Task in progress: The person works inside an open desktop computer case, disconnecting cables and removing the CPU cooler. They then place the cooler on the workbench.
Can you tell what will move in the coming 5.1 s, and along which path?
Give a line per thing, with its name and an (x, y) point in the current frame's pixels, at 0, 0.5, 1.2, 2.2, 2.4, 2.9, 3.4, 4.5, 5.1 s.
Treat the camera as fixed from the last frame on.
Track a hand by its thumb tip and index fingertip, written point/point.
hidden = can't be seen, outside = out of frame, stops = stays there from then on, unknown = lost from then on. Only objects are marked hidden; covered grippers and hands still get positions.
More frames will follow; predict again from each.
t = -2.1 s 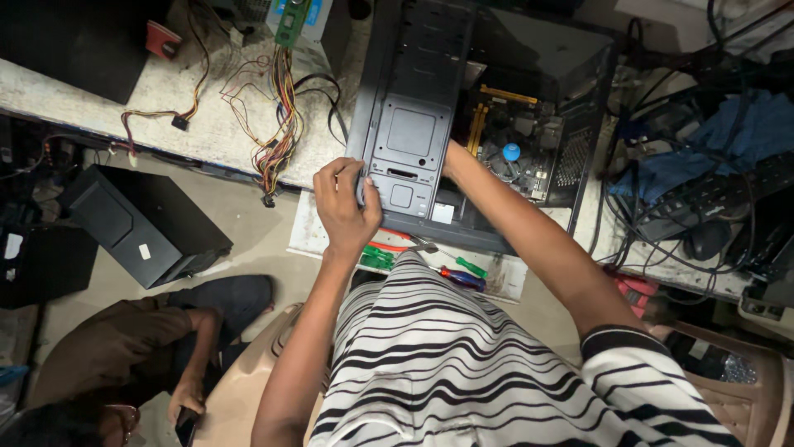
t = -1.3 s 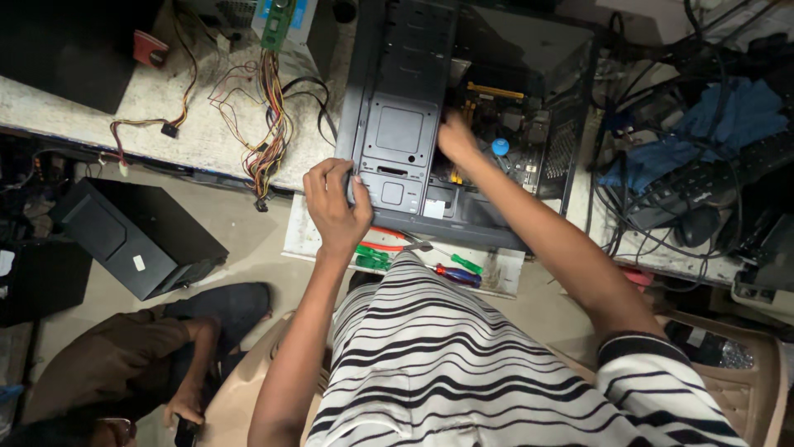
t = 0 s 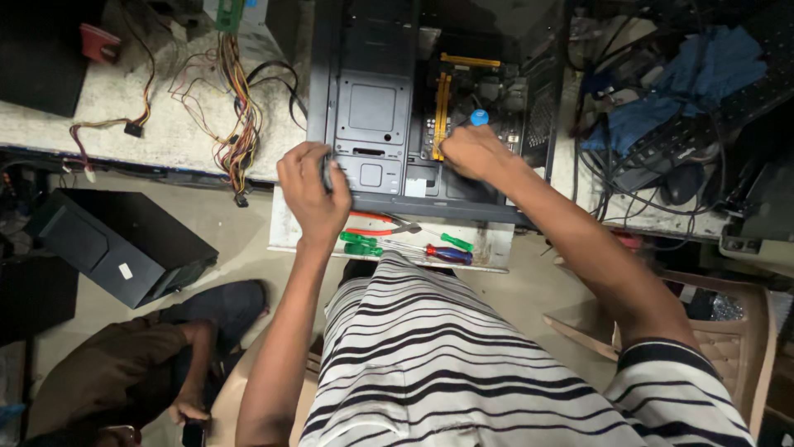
left hand: (332, 163)/(327, 148) (469, 212)/(453, 185) (467, 209)/(439, 197) stops

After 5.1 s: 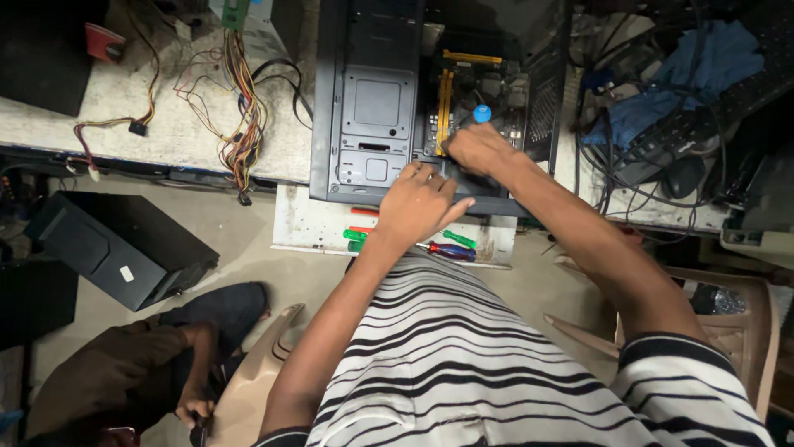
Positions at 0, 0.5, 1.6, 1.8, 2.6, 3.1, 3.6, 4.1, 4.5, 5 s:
right hand: (467, 158)/(461, 153) (466, 156)/(461, 153) (456, 156)/(459, 158) (458, 157)/(458, 157) (461, 161)/(463, 163) (458, 162)/(461, 164) (463, 161)/(465, 163) (465, 164)/(463, 162) (466, 165)/(463, 161) (474, 168)/(473, 164)

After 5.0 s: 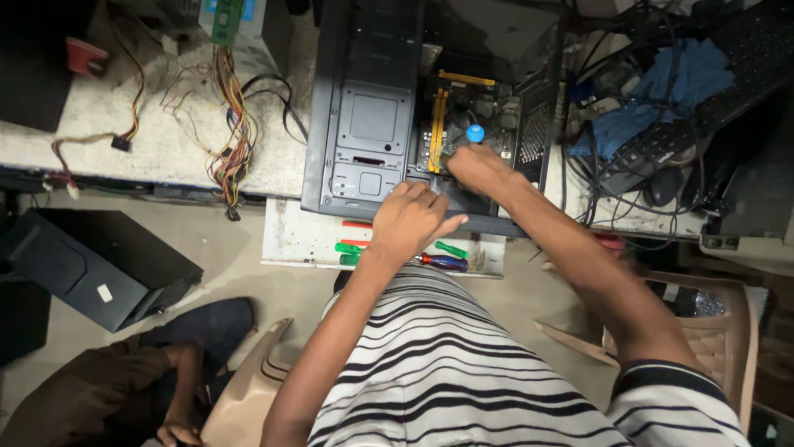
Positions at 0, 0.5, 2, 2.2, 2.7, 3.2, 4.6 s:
left hand: (464, 221)/(435, 213) (462, 223)/(434, 213) (437, 145)/(442, 142) (436, 152)/(438, 143) (440, 159)/(438, 146) stops
right hand: (468, 178)/(467, 174) (465, 168)/(471, 164) (492, 201)/(496, 202) (495, 200)/(498, 201) (499, 200)/(503, 205) stops

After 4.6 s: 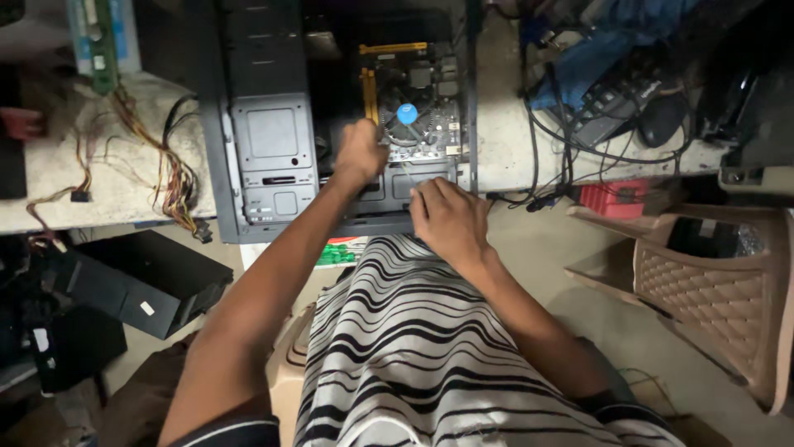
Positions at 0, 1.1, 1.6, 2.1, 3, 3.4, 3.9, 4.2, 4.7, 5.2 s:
left hand: (384, 145)/(378, 136) (381, 150)/(376, 143) (430, 145)/(429, 146) (435, 148)/(427, 146) (390, 84)/(393, 69) (373, 93)/(388, 79) (372, 96)/(381, 93) (371, 95)/(374, 96) (370, 95)/(375, 95) (367, 102)/(374, 98)

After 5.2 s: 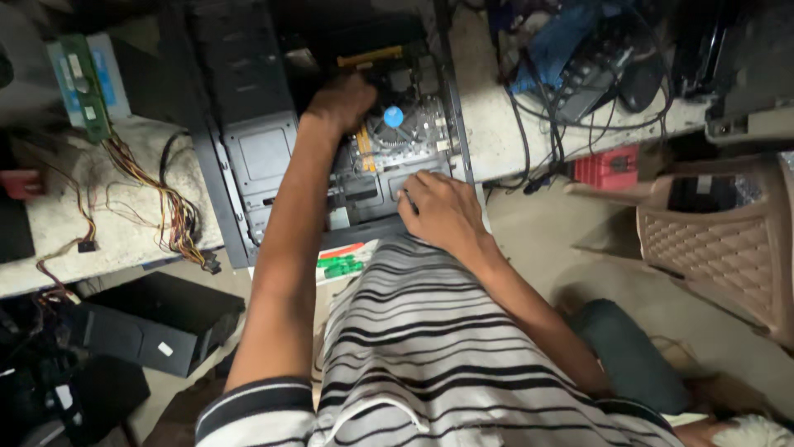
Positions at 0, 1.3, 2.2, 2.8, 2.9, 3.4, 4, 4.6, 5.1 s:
left hand: (354, 111)/(360, 106) (430, 79)/(427, 73) (366, 141)/(362, 132) (381, 159)/(366, 147) (382, 158)/(367, 149) (387, 156)/(373, 152) (398, 157)/(383, 122) (397, 148)/(426, 99) (395, 154)/(425, 98)

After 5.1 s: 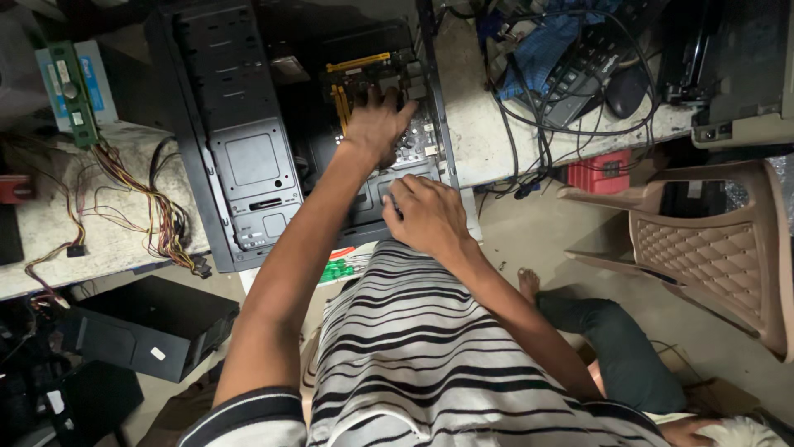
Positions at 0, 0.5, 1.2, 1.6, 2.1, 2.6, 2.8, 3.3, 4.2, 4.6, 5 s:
left hand: (382, 157)/(411, 102) (383, 156)/(411, 101) (407, 142)/(407, 138) (407, 137)/(413, 119) (394, 103)/(395, 91) (404, 91)/(403, 87) (403, 92)/(403, 89) (397, 91)/(403, 79) (380, 152)/(408, 105) (383, 160)/(408, 101) (377, 165)/(405, 93)

